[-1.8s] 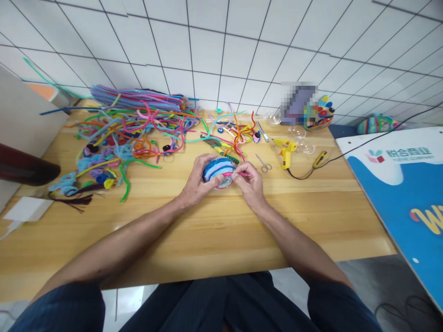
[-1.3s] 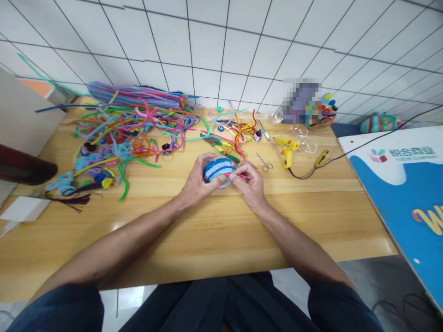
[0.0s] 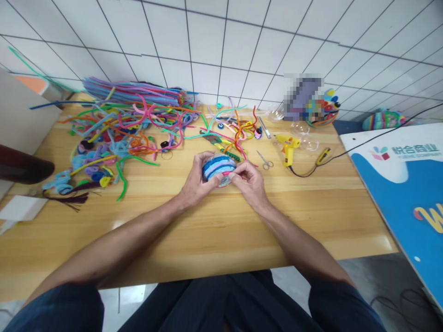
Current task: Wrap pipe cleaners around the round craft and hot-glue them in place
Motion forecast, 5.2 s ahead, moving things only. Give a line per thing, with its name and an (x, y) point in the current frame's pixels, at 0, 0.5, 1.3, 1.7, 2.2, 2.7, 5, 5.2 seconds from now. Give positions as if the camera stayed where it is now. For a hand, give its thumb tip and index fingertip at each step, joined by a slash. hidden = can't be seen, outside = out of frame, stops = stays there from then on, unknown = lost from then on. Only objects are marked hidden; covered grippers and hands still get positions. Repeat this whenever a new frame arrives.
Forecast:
right hand: (228, 174)/(233, 177) (231, 172)/(237, 175) (229, 172)/(236, 176) (229, 173)/(236, 178) (229, 173)/(236, 178) (230, 171)/(237, 176) (214, 299)/(192, 292) (236, 179)/(230, 172)

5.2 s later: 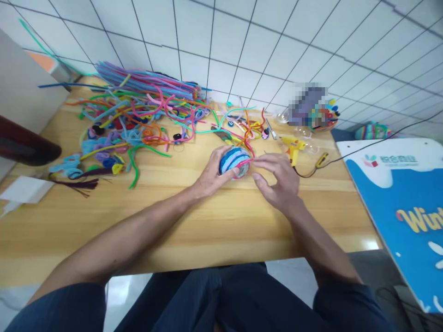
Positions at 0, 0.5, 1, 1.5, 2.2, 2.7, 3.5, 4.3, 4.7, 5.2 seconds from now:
yellow hot glue gun: (294, 147) (294, 147) (294, 147) (294, 147) (294, 147) (294, 147) (290, 158) (266, 166) (264, 168) (261, 167)
left hand: (239, 171)/(232, 148) (235, 176)/(229, 148) (237, 178)/(229, 147) (237, 179)/(228, 146) (236, 170)/(227, 149) (235, 166)/(224, 146) (235, 166)/(223, 143) stops
right hand: (253, 173)/(247, 166) (241, 180)/(240, 161) (237, 180)/(238, 159) (236, 180)/(236, 163) (238, 182)/(238, 166) (302, 150)/(310, 148) (278, 166)/(273, 167) (261, 173)/(256, 171) (260, 175)/(259, 175) (258, 174)/(256, 173)

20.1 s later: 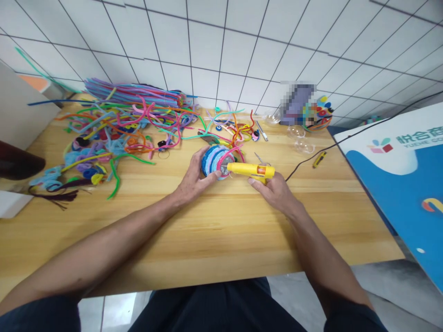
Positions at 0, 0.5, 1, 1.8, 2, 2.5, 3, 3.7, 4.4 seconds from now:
yellow hot glue gun: (253, 171) (260, 164) (256, 166) (257, 166) (255, 167) (253, 171) stops

